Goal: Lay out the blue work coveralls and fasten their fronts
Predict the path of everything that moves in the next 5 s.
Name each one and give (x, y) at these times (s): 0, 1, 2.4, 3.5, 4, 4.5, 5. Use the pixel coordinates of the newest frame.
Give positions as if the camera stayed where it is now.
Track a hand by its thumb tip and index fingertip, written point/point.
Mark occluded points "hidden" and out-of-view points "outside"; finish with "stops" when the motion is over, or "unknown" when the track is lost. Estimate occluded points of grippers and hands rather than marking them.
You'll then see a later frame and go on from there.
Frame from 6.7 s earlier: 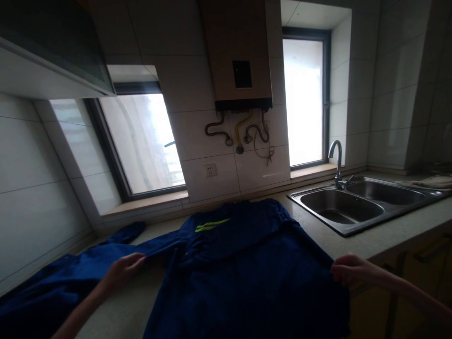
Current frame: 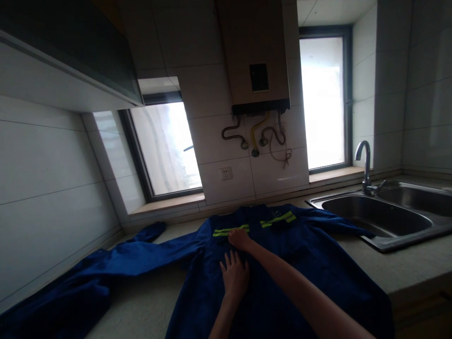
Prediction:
blue work jacket with yellow stripes: (265, 268) (267, 272) (271, 278) (268, 260) (266, 256) (263, 268) (263, 266)
left hand: (243, 261)/(236, 252) (245, 262)/(237, 253) (242, 203)/(246, 201) (227, 187)/(226, 186) (232, 179)/(231, 179) (265, 243)/(265, 235) (251, 230)/(251, 222)
right hand: (229, 237)/(230, 237) (259, 202)/(259, 203) (288, 215)/(282, 213) unknown

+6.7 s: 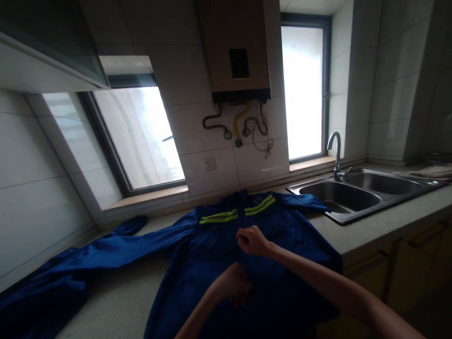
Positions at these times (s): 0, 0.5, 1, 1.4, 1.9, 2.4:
blue work jacket with yellow stripes: (244, 258) (247, 261) (247, 265) stops
left hand: (251, 288)/(245, 298) (250, 279)/(245, 289) (254, 277)/(248, 293) (267, 318)/(270, 292) (250, 288)/(258, 285) (253, 270)/(242, 282)
right hand: (242, 242)/(238, 243) outside/(246, 338) outside (281, 243)/(279, 245) (266, 315)/(260, 284) (268, 262)/(283, 266)

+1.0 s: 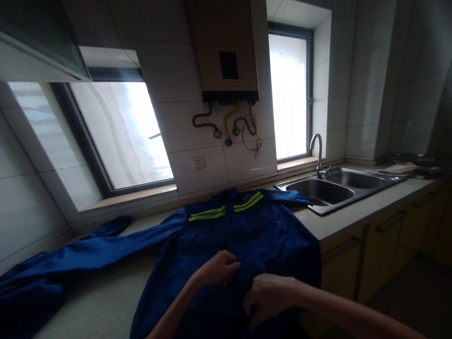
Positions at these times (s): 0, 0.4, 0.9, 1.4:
left hand: (241, 262)/(235, 277) (251, 289)/(254, 269) (236, 267)/(243, 265) (239, 251)/(229, 265)
right hand: (252, 335)/(252, 325) (263, 226)/(263, 228) (249, 287)/(246, 264) (253, 244)/(266, 247)

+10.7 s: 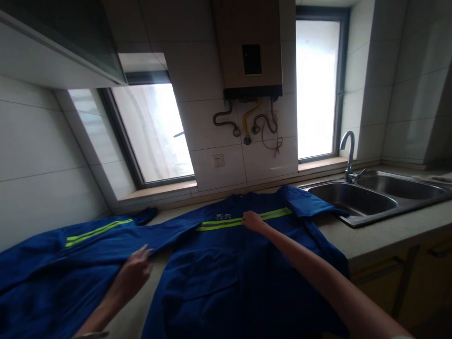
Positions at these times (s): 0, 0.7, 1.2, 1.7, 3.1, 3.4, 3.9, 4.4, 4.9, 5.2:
blue striped work jacket with chest lettering: (247, 262) (246, 257) (247, 250) (247, 253) (253, 256) (252, 256) (252, 259) (253, 257) (249, 253) (249, 253)
left hand: (154, 261)/(164, 255) (238, 228)/(239, 231) (244, 215)/(245, 214) (242, 217)/(244, 214) unknown
right hand: (244, 220)/(246, 219) (252, 215)/(249, 214) (251, 213)/(247, 211) (250, 213)/(249, 210) (330, 234)/(340, 243) (348, 299)/(352, 297) (354, 302)/(344, 292) (341, 266)/(345, 269) (277, 209)/(280, 201) (276, 206)/(279, 200)

